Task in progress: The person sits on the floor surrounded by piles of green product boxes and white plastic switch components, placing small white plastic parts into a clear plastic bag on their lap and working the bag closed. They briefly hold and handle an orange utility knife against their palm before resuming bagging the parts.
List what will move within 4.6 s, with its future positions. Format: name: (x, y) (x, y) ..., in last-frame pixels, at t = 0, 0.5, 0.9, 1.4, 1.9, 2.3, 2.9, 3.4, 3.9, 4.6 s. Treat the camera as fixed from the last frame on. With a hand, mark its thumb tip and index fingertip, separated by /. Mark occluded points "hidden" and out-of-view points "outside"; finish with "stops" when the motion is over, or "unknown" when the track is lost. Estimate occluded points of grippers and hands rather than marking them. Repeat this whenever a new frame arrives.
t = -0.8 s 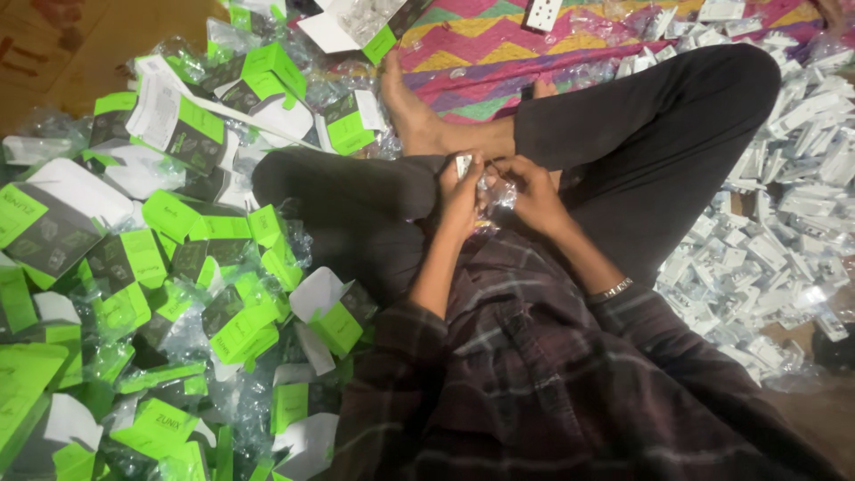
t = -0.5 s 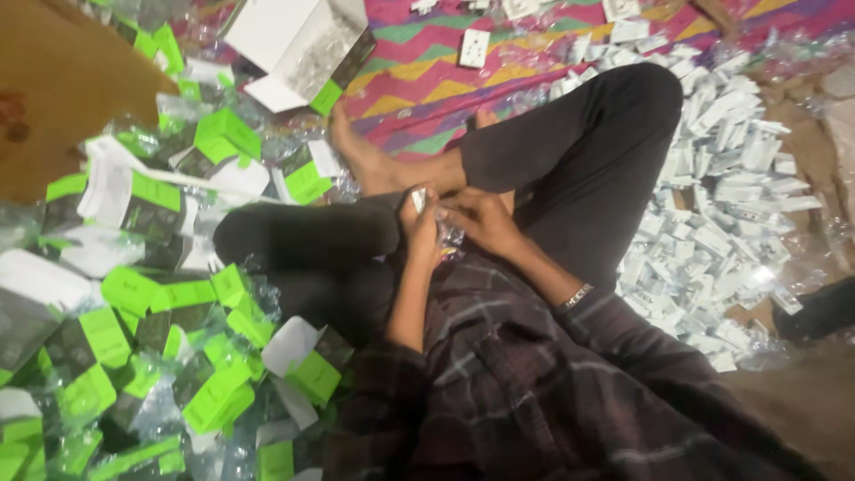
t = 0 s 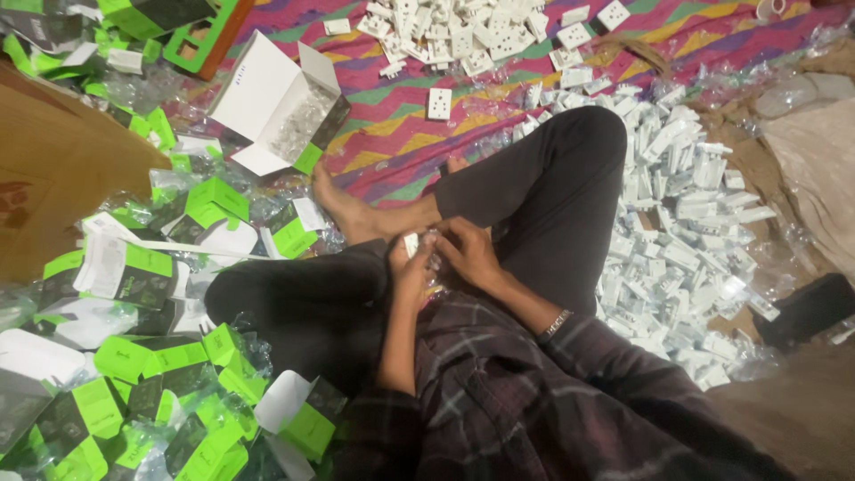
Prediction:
small clear plastic bag: (433, 267) (425, 267) (424, 263) (425, 262) (439, 259) (442, 245) (436, 275) (433, 265) hidden hidden
white plastic switch part: (410, 244) (403, 245) (403, 244) (403, 246) (415, 243) (420, 235) (408, 234) (440, 264) hidden hidden
left hand: (423, 238)/(420, 231) (415, 238)/(416, 237) (417, 237)/(416, 235) (416, 234)/(419, 236) (428, 233)/(428, 233) (432, 229)/(431, 230) (421, 224)/(420, 218) (392, 233)/(418, 220) (233, 304)/(200, 297) (433, 240)/(430, 225)
right hand: (436, 239)/(436, 229) (428, 252)/(429, 244) (429, 247)/(429, 241) (427, 247)/(422, 238) (444, 233)/(442, 231) (534, 212)/(535, 199) (421, 239)/(415, 225) (456, 269)/(427, 251) (627, 174)/(650, 163) (642, 169)/(642, 169)

